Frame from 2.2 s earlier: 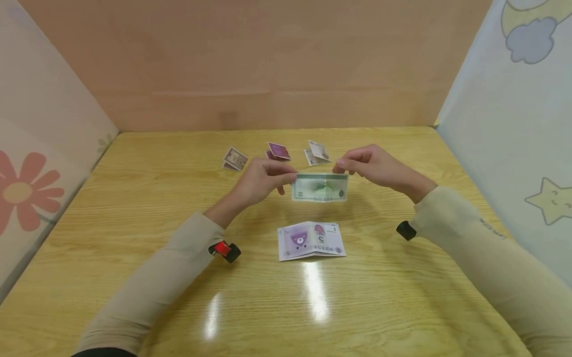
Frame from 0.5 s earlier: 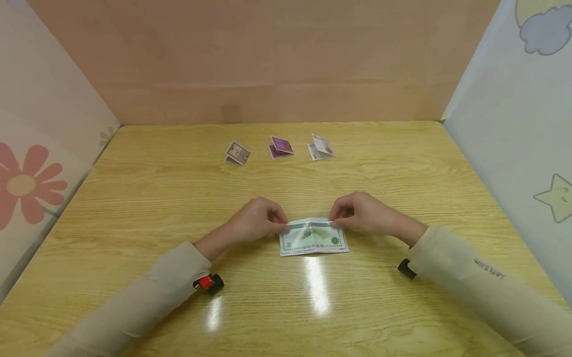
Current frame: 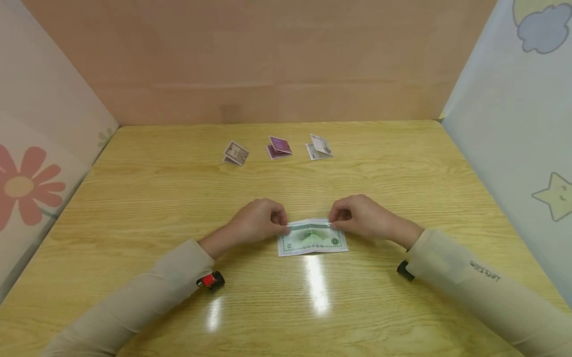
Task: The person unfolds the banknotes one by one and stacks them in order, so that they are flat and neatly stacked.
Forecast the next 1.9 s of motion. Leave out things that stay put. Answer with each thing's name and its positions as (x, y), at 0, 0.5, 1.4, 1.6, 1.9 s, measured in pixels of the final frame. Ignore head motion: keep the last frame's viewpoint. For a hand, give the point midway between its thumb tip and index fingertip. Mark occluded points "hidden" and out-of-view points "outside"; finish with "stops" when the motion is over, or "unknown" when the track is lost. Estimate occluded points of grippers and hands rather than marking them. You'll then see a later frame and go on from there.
left hand: (290, 233) (291, 232) (317, 163) (325, 153) (324, 157)
right hand: (337, 228) (338, 226) (356, 185) (357, 179) (358, 173)

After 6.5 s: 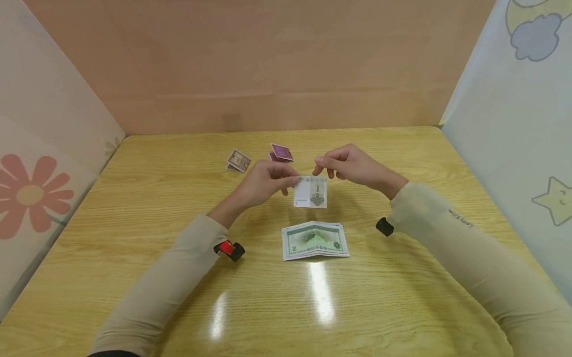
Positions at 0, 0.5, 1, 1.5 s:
pale gray-white 1 banknote: (310, 192) (312, 189) (310, 194) (311, 211)
left hand: (302, 181) (293, 176) (289, 182) (289, 201)
right hand: (322, 168) (335, 175) (340, 184) (340, 198)

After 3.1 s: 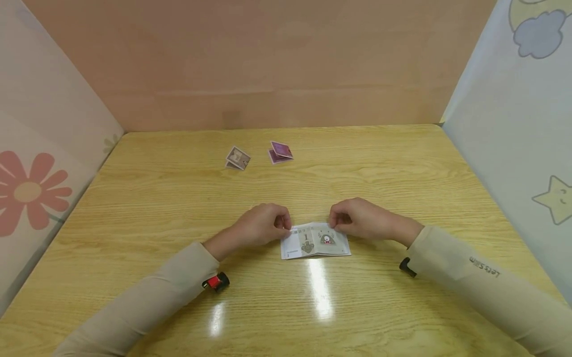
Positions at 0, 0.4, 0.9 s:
left hand: (292, 235) (287, 215) (288, 163)
right hand: (340, 231) (342, 214) (326, 185)

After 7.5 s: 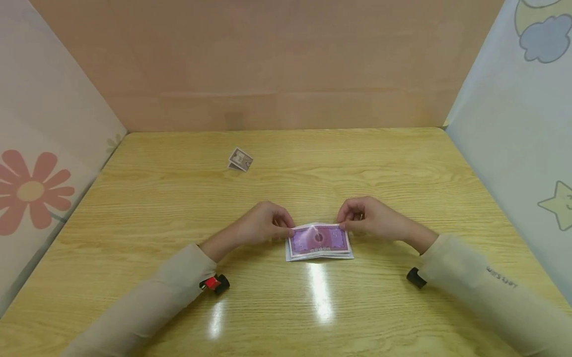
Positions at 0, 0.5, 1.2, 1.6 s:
left hand: (298, 236) (298, 237) (297, 224) (255, 174)
right hand: (347, 228) (346, 233) (345, 226) (337, 195)

